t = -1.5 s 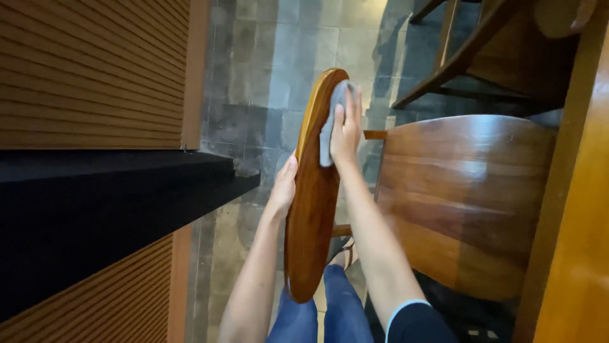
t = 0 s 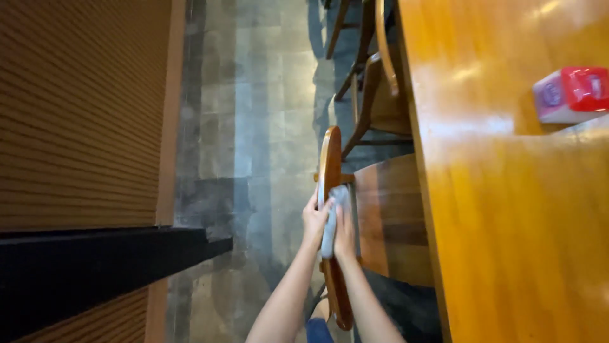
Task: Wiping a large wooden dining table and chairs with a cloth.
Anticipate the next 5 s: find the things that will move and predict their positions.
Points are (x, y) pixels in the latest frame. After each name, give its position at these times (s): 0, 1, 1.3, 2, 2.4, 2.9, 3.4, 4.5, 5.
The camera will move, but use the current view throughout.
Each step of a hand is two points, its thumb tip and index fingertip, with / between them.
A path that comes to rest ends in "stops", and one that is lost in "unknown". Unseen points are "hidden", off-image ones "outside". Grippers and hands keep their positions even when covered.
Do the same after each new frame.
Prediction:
grey cleaning cloth: (335, 217) (474, 271) (502, 253) (477, 295) (410, 199) (563, 299) (474, 240) outside outside
wooden chair with oval backrest: (332, 229) (355, 199) (362, 181) stops
left hand: (332, 200)/(321, 185) (348, 174)/(334, 155) (353, 158)/(340, 141) (394, 138)/(396, 114) (400, 139)/(389, 116) (396, 139)/(387, 115) (390, 136)/(380, 113) stops
right hand: (340, 210)/(340, 204) (437, 268)/(468, 237) (476, 222)/(521, 241) (459, 277)/(491, 282) (380, 190)/(414, 182) (551, 266)/(575, 288) (452, 247)/(466, 228) (593, 146)/outside outside

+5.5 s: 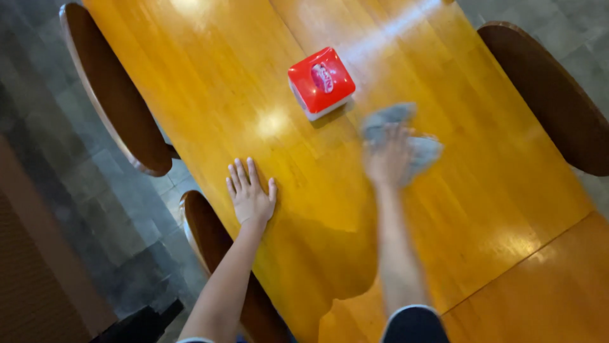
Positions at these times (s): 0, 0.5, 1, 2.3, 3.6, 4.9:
grey cleaning cloth: (402, 143) (464, 297) (301, 290) outside outside (521, 240)
left hand: (272, 180)/(247, 159) (277, 179)/(252, 159) (278, 179)/(254, 155) (386, 306)/(391, 276) (387, 266)/(380, 244) (424, 256)/(419, 227)
right hand: (367, 144)/(391, 125) (434, 275)/(479, 277) (271, 305)/(283, 277) outside outside (488, 219)/(528, 216)

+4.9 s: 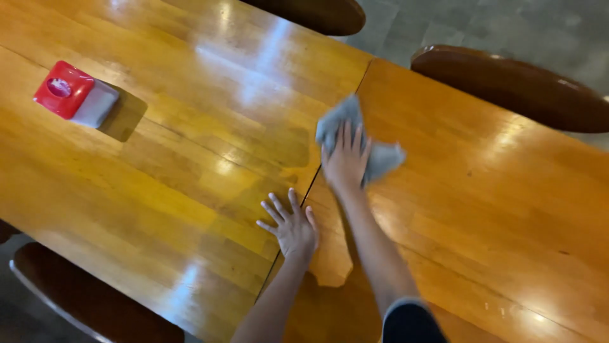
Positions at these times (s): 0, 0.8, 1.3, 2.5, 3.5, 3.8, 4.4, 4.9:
grey cleaning cloth: (355, 143) (365, 220) (553, 330) (415, 325) (396, 285) outside (437, 332) outside
left hand: (308, 209)/(289, 190) (309, 214)/(289, 195) (302, 218)/(277, 200) (366, 285)/(350, 261) outside/(334, 327) (314, 339)/(311, 317) (368, 322)/(365, 303) (410, 293)/(399, 265)
right hand: (324, 147)/(344, 125) (336, 244)/(349, 206) (522, 304)/(567, 303) (381, 335)/(399, 307) (368, 296)/(382, 264) outside (405, 333)/(416, 305) outside

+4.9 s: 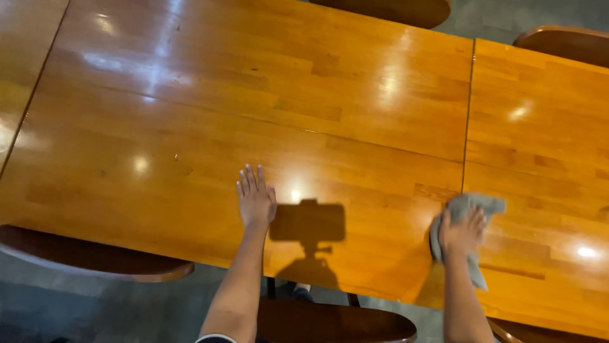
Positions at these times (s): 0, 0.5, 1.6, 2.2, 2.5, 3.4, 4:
grey cleaning cloth: (464, 233) (347, 222) (406, 143) (262, 130) (399, 160) (422, 250) (303, 202)
left hand: (270, 184)/(257, 163) (268, 176)/(255, 157) (270, 170)/(255, 151) (275, 172)/(264, 158) (272, 173)/(261, 156) (276, 182)/(264, 164) (216, 160)/(199, 145)
right hand: (442, 209)/(475, 204) (332, 239)/(327, 209) (385, 134)/(406, 115) (250, 148)/(246, 125) (381, 152)/(399, 133) (402, 232)/(423, 213) (285, 222)/(277, 193)

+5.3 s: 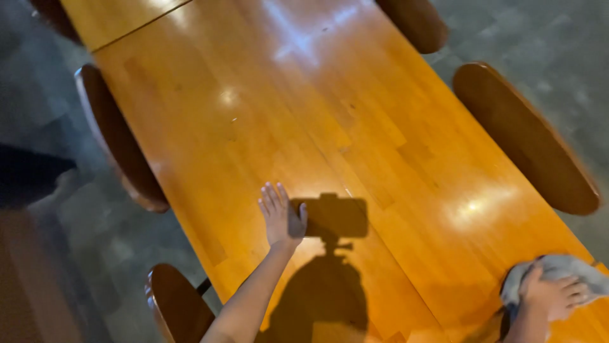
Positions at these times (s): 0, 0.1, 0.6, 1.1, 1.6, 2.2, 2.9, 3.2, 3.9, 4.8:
grey cleaning cloth: (552, 286) (544, 254) (399, 193) (436, 138) (382, 216) (403, 134) (518, 264) (484, 182) (446, 227) (386, 174)
left hand: (302, 206)/(274, 185) (303, 205)/(275, 184) (301, 202)/(273, 182) (303, 200)/(276, 180) (301, 200)/(275, 180) (301, 199)/(275, 180) (306, 196)/(280, 177) stops
right hand: (538, 261)/(584, 277) (535, 225)/(578, 243) (372, 198)/(382, 166) (412, 120)/(447, 108) (357, 224)/(358, 194) (379, 122)/(408, 103) (499, 245)/(542, 250) (465, 159)/(505, 164) (427, 213)/(450, 194) (363, 178)/(367, 150)

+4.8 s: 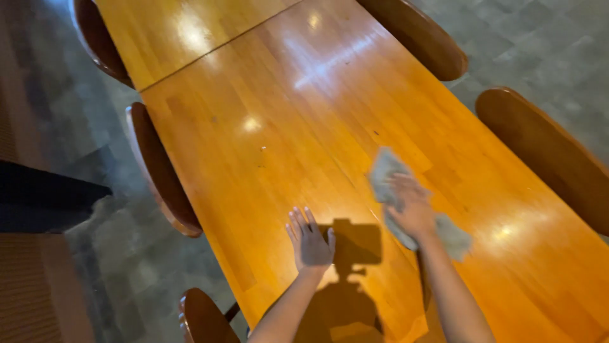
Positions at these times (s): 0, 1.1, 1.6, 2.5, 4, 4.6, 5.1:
grey cleaning cloth: (412, 205) (396, 239) outside (526, 321) (478, 279) outside (355, 329)
left hand: (331, 230)/(305, 209) (336, 230)/(309, 210) (339, 231)/(313, 211) (341, 221)/(317, 202) (347, 217)/(335, 194) (345, 240)/(340, 215) (339, 246)/(335, 220)
right hand: (388, 209)/(391, 180) (368, 230)/(378, 204) (461, 327)/(492, 317) (497, 303)/(529, 296) (457, 252)/(485, 239) outside (334, 321)/(346, 293)

